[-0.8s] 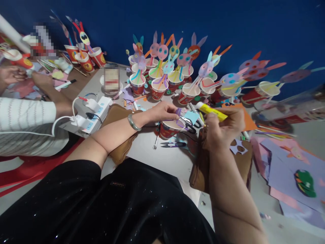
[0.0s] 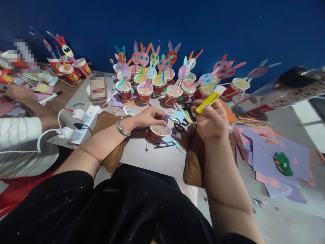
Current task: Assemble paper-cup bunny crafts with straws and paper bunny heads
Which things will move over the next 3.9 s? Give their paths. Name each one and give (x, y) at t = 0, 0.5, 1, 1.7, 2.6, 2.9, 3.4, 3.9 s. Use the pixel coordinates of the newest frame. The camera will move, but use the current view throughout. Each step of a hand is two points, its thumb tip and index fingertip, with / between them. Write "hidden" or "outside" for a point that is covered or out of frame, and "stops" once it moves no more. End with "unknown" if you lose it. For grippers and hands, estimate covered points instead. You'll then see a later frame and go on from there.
yellow glue stick: (207, 102) (175, 113) (159, 109) hidden (137, 106) stops
red paper cup with purple straws: (158, 133) (158, 134) (162, 139) (163, 139) (161, 134) stops
left hand: (169, 125)/(159, 124) (167, 127)/(161, 127) (170, 134)/(168, 135) (169, 134)/(169, 135) (170, 128)/(165, 129) (168, 126)/(166, 128) (169, 126)/(161, 126) (170, 126)/(157, 123)
right hand: (204, 105)/(197, 98) (171, 117)/(176, 116) (158, 114)/(161, 113) unknown

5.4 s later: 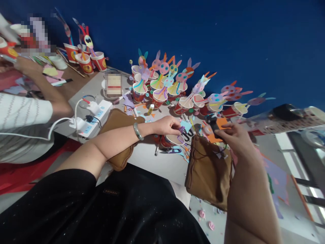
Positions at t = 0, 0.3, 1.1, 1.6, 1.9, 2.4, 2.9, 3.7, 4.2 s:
black hot glue gun: (215, 125) (247, 121) (212, 126) (204, 137) (198, 137) stops
right hand: (214, 130)/(222, 126) (236, 133)/(239, 131) (202, 131)/(203, 134) (193, 142)/(191, 141) (190, 143)/(189, 142) stops

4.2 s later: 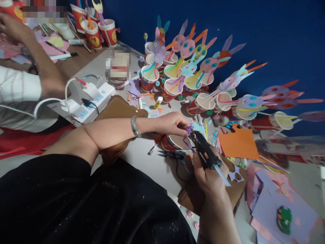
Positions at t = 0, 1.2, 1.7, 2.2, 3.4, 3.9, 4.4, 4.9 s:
red paper cup with purple straws: (175, 142) (174, 142) (174, 141) (175, 142) (182, 121) stops
black hot glue gun: (205, 150) (205, 150) (205, 151) (205, 152) (222, 138) (214, 144) stops
black and white pen: (153, 148) (153, 148) (153, 148) (153, 148) (153, 148) (153, 148) (149, 141) (147, 142)
left hand: (188, 135)/(177, 131) (188, 136)/(177, 131) (189, 135)/(177, 130) (189, 135)/(176, 129) (193, 105)/(186, 107) (194, 104)/(185, 105) (196, 104)/(187, 105) (192, 103)/(187, 106)
right hand: (194, 152)/(196, 153) (196, 151)/(197, 152) (196, 153)/(196, 152) (196, 153)/(198, 154) (217, 140)/(232, 135) (169, 145)/(165, 144) (166, 138)/(168, 136) (163, 137)/(164, 134)

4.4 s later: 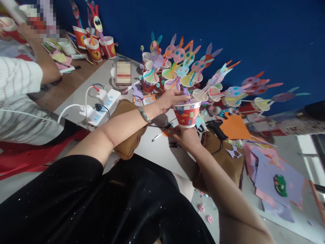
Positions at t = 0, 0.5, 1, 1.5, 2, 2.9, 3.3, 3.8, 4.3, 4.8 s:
red paper cup with purple straws: (187, 113) (187, 114) (188, 114) (188, 115) (188, 115) (186, 121) (182, 127) stops
orange paper bunny head: (166, 133) (166, 133) (167, 132) (172, 135) (171, 136) (227, 110) (199, 110) (197, 111) stops
black and white pen: (159, 135) (158, 136) (159, 122) stops
left hand: (197, 96)/(189, 99) (193, 97)/(190, 100) (193, 98)/(189, 101) (193, 98)/(191, 101) (193, 99)/(190, 101) (196, 108)/(188, 109) (191, 118)/(186, 119) (192, 121)/(186, 121) (191, 121)/(188, 122) (191, 123)/(188, 123)
right hand: (172, 132)/(173, 130) (169, 132)/(170, 130) (167, 133)/(166, 127) (169, 139)/(169, 135) (171, 135)/(174, 134) (224, 110)/(227, 110) (196, 110)/(201, 112) (192, 111)/(198, 113) (190, 112)/(198, 113) (188, 114)/(198, 110)

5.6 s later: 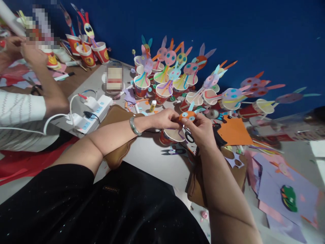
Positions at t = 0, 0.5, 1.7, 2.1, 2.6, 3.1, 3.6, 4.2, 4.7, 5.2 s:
red paper cup with purple straws: (171, 136) (171, 136) (173, 127) (173, 105) (173, 106) (174, 107) (174, 113) (173, 107) stops
orange paper bunny head: (187, 117) (188, 117) (182, 103) (166, 78) (166, 78) (169, 77) (173, 82) (168, 77) stops
left hand: (182, 129)/(178, 129) (182, 130)/(177, 130) (183, 118)/(180, 116) (174, 89)/(171, 93) (174, 89)/(172, 91) (175, 89)/(173, 92) (180, 96)/(175, 95) (175, 86)/(174, 89) (174, 89)/(177, 91) (177, 87)/(175, 91)
right hand: (179, 119)/(183, 118) (181, 117)/(187, 120) (206, 107)/(210, 107) (187, 137)/(190, 140) (172, 156)/(170, 155) (162, 145)/(160, 139) (161, 149)/(158, 146) (165, 161)/(163, 158) (155, 168)/(154, 166) (157, 160)/(153, 154)

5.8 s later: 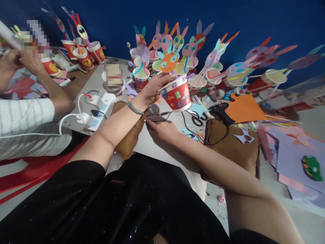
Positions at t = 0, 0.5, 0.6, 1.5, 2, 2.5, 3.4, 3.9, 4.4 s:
red paper cup with purple straws: (176, 94) (177, 94) (176, 95) (177, 94) (181, 84) (178, 83) (173, 82) (170, 77) (170, 80)
orange paper bunny head: (169, 62) (170, 62) (169, 63) (169, 62) (175, 39) (170, 42) (161, 47) stops
left hand: (176, 73)/(176, 76) (176, 74)/(176, 75) (175, 74)/(176, 75) (177, 72)/(176, 75) (181, 56)/(184, 57) unknown
right hand: (153, 128)/(147, 121) (158, 127)/(152, 120) (157, 128)/(152, 121) (146, 132)/(143, 116) (128, 140)/(124, 115) (135, 134)/(130, 119) (160, 130)/(157, 125) (159, 132)/(162, 124) (208, 101)/(207, 101)

